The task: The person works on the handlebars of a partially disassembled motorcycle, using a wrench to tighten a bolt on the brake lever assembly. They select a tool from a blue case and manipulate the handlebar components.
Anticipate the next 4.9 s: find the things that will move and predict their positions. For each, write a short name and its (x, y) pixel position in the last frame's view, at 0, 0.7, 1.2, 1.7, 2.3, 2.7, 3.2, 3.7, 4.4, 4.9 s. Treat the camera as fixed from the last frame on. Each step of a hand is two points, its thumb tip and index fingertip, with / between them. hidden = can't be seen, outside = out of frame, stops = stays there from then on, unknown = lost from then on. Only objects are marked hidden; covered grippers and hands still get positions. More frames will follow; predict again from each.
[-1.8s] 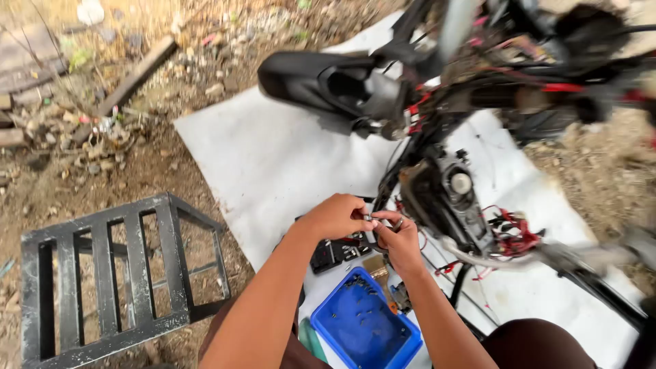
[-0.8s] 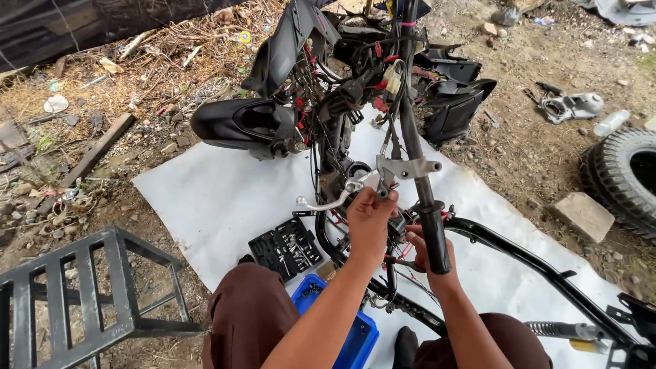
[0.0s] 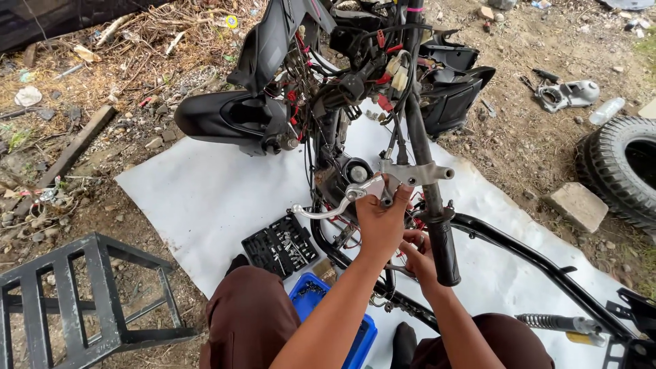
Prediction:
black handlebar with silver brake lever: (426, 173) (423, 177) (424, 179) (417, 179) (416, 183) (418, 185) (420, 186) (426, 187) (416, 186) (414, 185)
left hand: (410, 186)/(404, 192) (406, 184)/(399, 176) (405, 187)/(409, 190) (400, 190)/(393, 189) (398, 193)/(377, 187) (399, 194)/(378, 188) (400, 195)/(382, 189) (405, 197)/(392, 191) (401, 191)/(394, 186) (402, 193)/(381, 183)
right hand: (401, 243)/(398, 238) (398, 245)/(397, 240) (396, 245)/(393, 244) (393, 242)/(392, 239) (391, 244)/(390, 237) (390, 246)/(390, 236) (387, 246)/(387, 240) (385, 246)/(382, 237) (391, 238)/(390, 234) (387, 240)/(387, 234)

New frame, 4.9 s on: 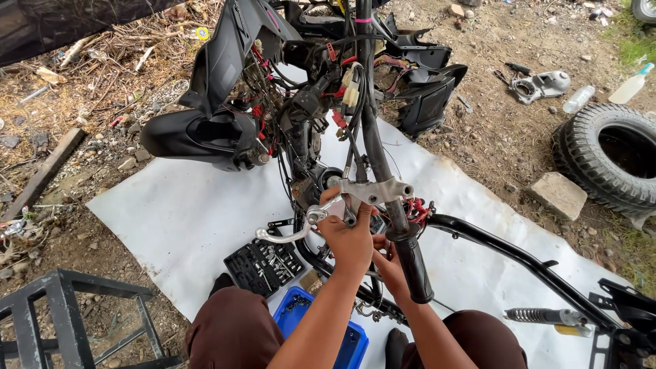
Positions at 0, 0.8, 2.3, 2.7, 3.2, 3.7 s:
ratchet wrench with red-black grip: (374, 274) (381, 252) stops
left hand: (371, 200)/(350, 191) (372, 200)/(347, 190) (371, 209)/(365, 206) (373, 210)/(360, 199) (375, 210)/(363, 206) (374, 209)/(368, 210)

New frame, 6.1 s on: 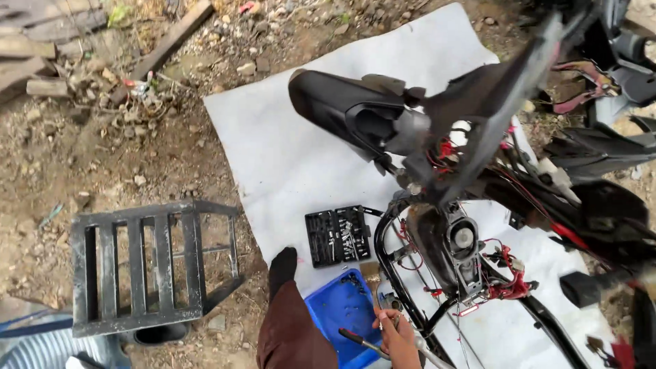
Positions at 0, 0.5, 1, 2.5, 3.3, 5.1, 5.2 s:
ratchet wrench with red-black grip: (364, 342) (353, 336) (384, 340) (356, 262) (313, 247) (331, 281) (343, 285)
right hand: (384, 315)/(379, 314) (370, 305)/(367, 314) (396, 306)/(393, 314) (379, 253)/(381, 254) (339, 250)/(335, 256) (342, 310)/(344, 305) (354, 313)/(357, 308)

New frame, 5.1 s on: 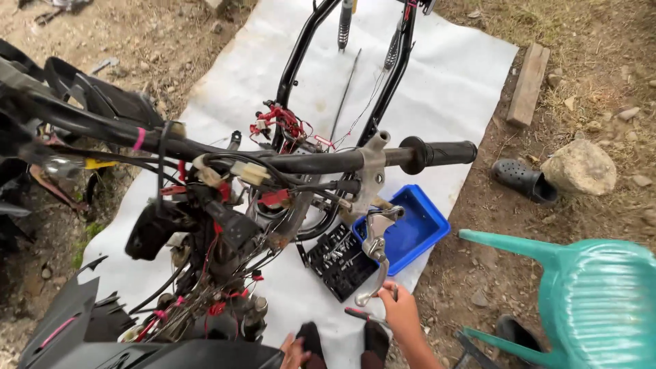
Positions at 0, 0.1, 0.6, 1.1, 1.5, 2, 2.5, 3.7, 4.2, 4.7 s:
ratchet wrench with red-black grip: (367, 316) (363, 299) (351, 231) (349, 247) (344, 263) (342, 270) (340, 276) (341, 280) (348, 291) (358, 284)
small chrome socket: hidden hidden hidden hidden (346, 254) (346, 256) (344, 259) (338, 252) (332, 271) (326, 270)
right hand: (383, 290)/(378, 284) (378, 273)/(373, 269) (345, 212)/(346, 212) (354, 230)/(354, 228) (349, 250)/(350, 245) (351, 256)/(349, 251) (349, 261)/(347, 259) (338, 258)/(339, 263) (333, 275)/(335, 278) (342, 277)/(342, 275)

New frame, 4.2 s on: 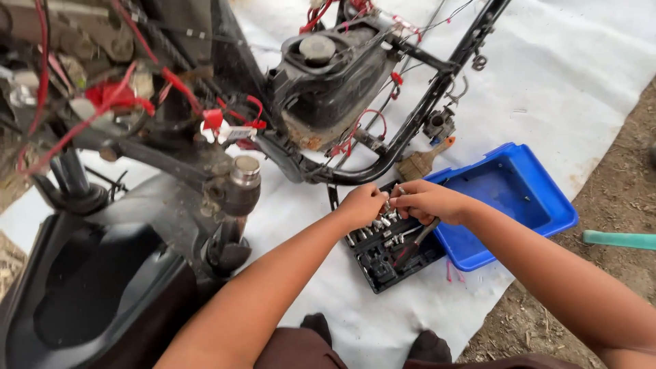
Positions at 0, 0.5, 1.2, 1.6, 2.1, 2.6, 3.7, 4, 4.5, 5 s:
ratchet wrench with red-black grip: (418, 239) (425, 254) (411, 243) (400, 240) (394, 238) (401, 232) (428, 232) (428, 234) (435, 235) (433, 230)
small chrome socket: (388, 200) (370, 210) (352, 221) hidden hidden hidden hidden hidden hidden hidden
left hand: (386, 195)/(381, 204) (348, 235)/(351, 235) (352, 217)/(350, 220) (357, 220)/(350, 217) (355, 220)/(344, 214) (364, 222)/(360, 200) (350, 218)/(355, 208) (348, 219)/(372, 205) (346, 218)/(353, 202) (350, 221)/(361, 185)
right hand: (393, 198)/(395, 207) (396, 235)/(394, 233) (388, 222)/(379, 214) (379, 216)/(378, 200) (366, 212)/(378, 203) (377, 211)/(386, 209) (403, 208)/(391, 196) (401, 207)/(402, 203) (406, 218)/(413, 218) (405, 214)/(406, 211)

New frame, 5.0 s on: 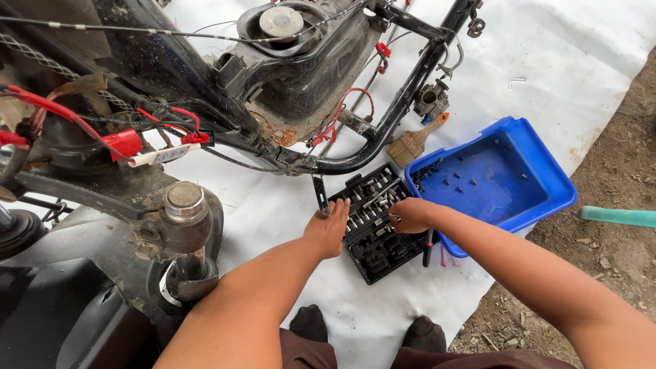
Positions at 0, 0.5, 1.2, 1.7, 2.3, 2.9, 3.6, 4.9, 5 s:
ratchet wrench with red-black grip: (428, 244) (419, 243) (420, 245) (421, 258) (427, 268) (432, 269) (431, 272) (440, 269) (439, 271)
left hand: (335, 241)/(344, 200) (334, 239)/(350, 209) (335, 238)/(346, 221) (356, 247)/(367, 216) (368, 236)/(386, 213) (364, 236)/(383, 218) (378, 232)/(385, 222) (373, 235)/(378, 229) (373, 235)/(378, 229)
right hand: (397, 228)/(397, 224) (391, 217)/(383, 197) (392, 221)/(385, 202) (398, 228)/(389, 195) (409, 233)/(400, 198) (411, 234)/(406, 204) (418, 236)/(426, 223) (415, 233)/(420, 199) (413, 232)/(420, 198)

